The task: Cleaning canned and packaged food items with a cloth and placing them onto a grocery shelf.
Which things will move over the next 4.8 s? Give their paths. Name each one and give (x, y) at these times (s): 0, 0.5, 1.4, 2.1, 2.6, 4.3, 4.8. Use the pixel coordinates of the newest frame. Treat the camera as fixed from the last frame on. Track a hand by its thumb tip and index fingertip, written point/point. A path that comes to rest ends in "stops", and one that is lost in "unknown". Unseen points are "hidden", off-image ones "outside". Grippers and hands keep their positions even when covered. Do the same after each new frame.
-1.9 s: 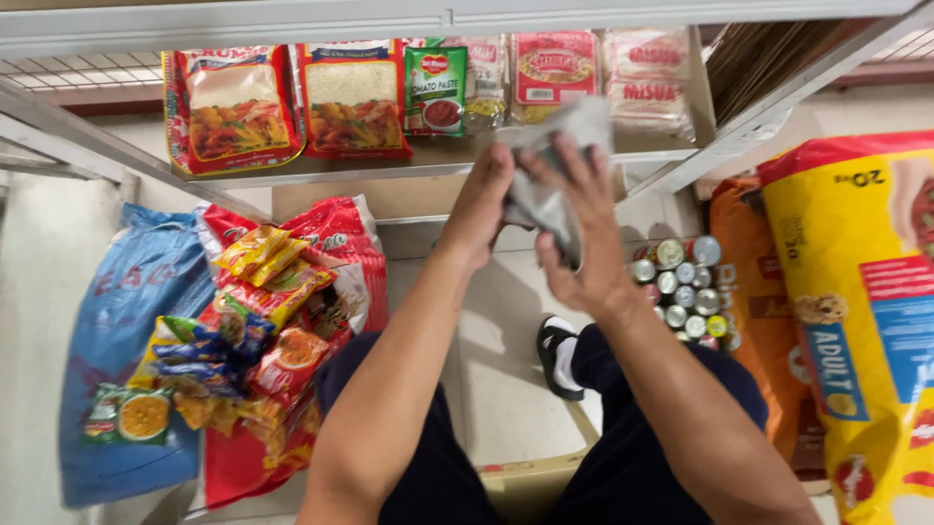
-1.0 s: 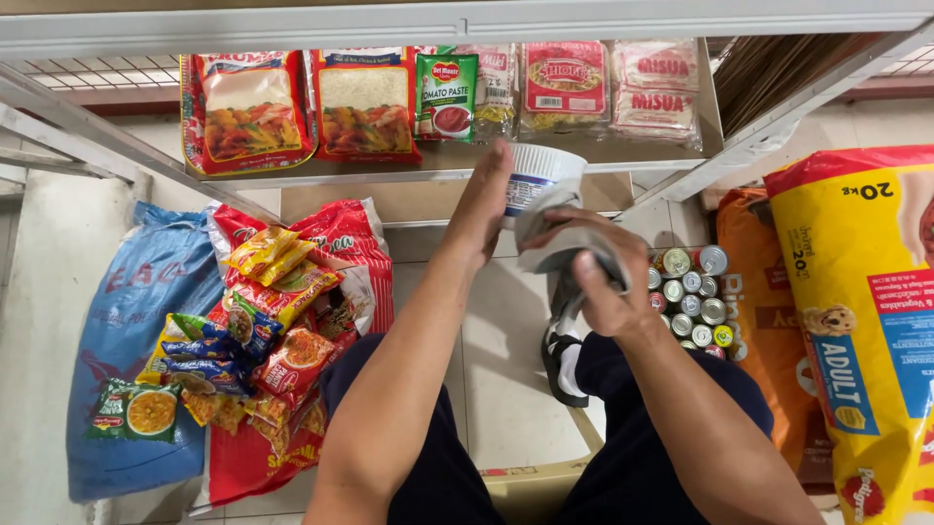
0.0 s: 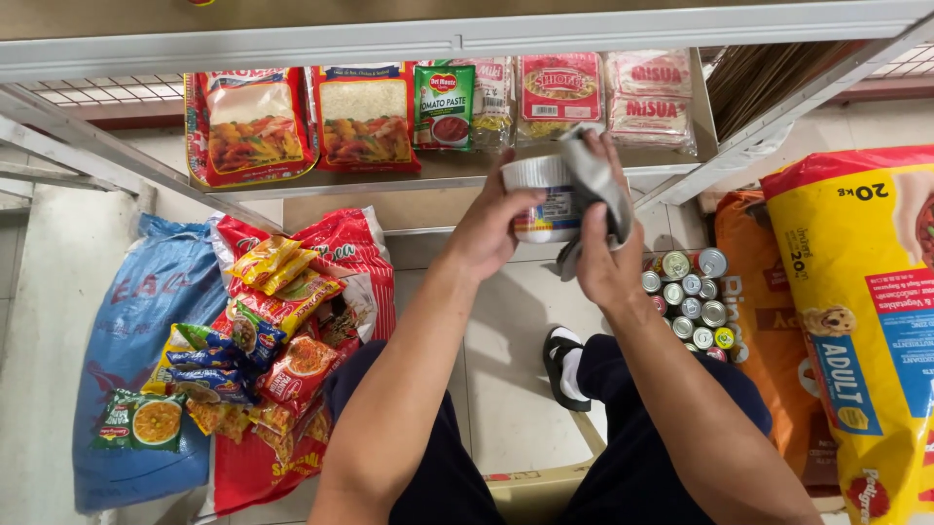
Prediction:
grey cleaning cloth: (595, 193) (599, 223) (577, 231) (578, 228) (576, 226) (637, 245) (631, 254)
white noodle cup with blue label: (541, 198) (480, 160) outside outside outside hidden hidden
white noodle cup with black label: hidden hidden (477, 274) (477, 274) (477, 274) (441, 271) (457, 275)
left hand: (530, 187)/(531, 151) (497, 170)/(424, 112) outside outside outside (452, 301)/(449, 246) (461, 299)/(452, 252)
right hand: (610, 194)/(613, 144) (625, 205)/(606, 210) (581, 224)/(585, 222) (575, 221)/(581, 209) (577, 219)/(581, 202) (664, 205)/(657, 214) (644, 224)/(639, 244)

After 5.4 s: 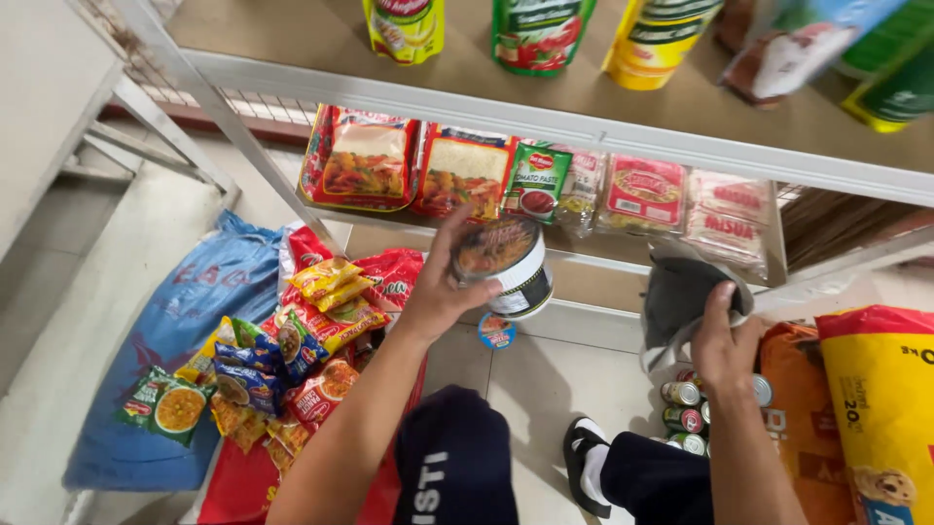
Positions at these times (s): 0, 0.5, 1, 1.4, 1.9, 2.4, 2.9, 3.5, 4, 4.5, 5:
grey cleaning cloth: (683, 299) (731, 311) (686, 325) (698, 274) (664, 286) (652, 267) (629, 281) (667, 283) (635, 289) (632, 345) (640, 358)
white noodle cup with black label: (504, 265) (655, 275) (621, 274) (627, 276) (603, 267) (590, 255) (581, 272) (608, 280) (605, 268) (601, 255) (603, 260)
left hand: (500, 293)/(476, 213) (610, 228)/(634, 223) (599, 235)/(627, 238) (591, 232)/(616, 233) (585, 226)/(625, 235) (578, 222)/(608, 228) (569, 219)/(603, 224) (590, 234)/(621, 235) (576, 231)/(618, 234) (574, 226)/(607, 231) (583, 231)/(610, 242)
right hand: (727, 287)/(701, 291) (780, 327)/(752, 282) (698, 364)/(654, 283) (731, 304)/(698, 261) (715, 349)/(673, 277) (692, 334)/(659, 250) (658, 356)/(612, 281) (681, 361)/(621, 291) (603, 345)/(620, 280) (619, 353)/(607, 331) (636, 368)/(611, 334)

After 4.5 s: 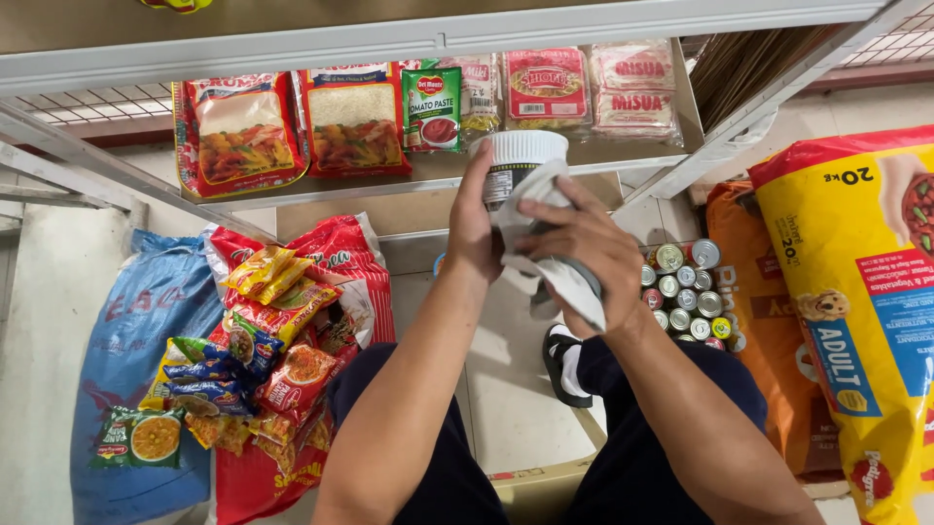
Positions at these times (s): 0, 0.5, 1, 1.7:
grey cleaning cloth: (552, 248) (554, 256) (537, 215) (572, 234)
white noodle cup with black label: (520, 172) (525, 177) (505, 186) (510, 182)
left hand: (487, 148)/(524, 147) (498, 151)/(531, 159) (499, 159)/(534, 164) (492, 159)/(523, 167)
right hand: (539, 258)/(528, 241) (548, 265)/(529, 241) (541, 250)/(525, 219) (590, 251)/(555, 227)

